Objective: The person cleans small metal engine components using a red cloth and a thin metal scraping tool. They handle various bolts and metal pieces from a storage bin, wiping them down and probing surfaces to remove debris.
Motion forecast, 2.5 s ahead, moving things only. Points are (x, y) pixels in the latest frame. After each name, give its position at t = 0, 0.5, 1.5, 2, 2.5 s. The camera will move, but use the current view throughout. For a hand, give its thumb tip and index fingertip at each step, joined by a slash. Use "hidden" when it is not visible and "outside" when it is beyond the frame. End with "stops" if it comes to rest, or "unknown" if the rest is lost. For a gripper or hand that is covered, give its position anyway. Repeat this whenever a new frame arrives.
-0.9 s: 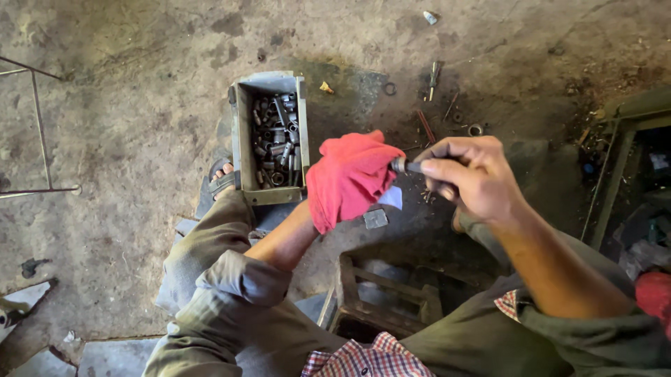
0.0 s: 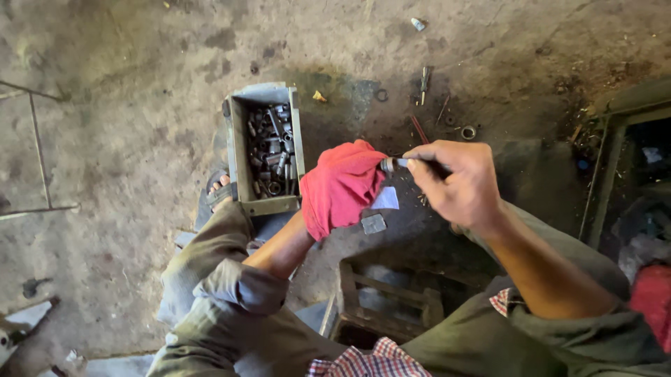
red cloth: (341, 186) (340, 185) (342, 192) (356, 185) (339, 153)
cylindrical metal engine component: (388, 164) (389, 168) (390, 155) (413, 139) (446, 118)
thin dark metal scraping tool: (419, 164) (422, 166) (413, 147) (446, 124) (460, 144)
left hand: (383, 174)/(385, 161) (384, 176)/(386, 163) (389, 195)/(389, 163) (395, 171)/(395, 158) (398, 178)/(391, 166)
right hand: (410, 162)/(409, 157) (414, 165)/(409, 162) (400, 154)/(398, 148) (435, 124)/(424, 123) (456, 108)/(444, 110)

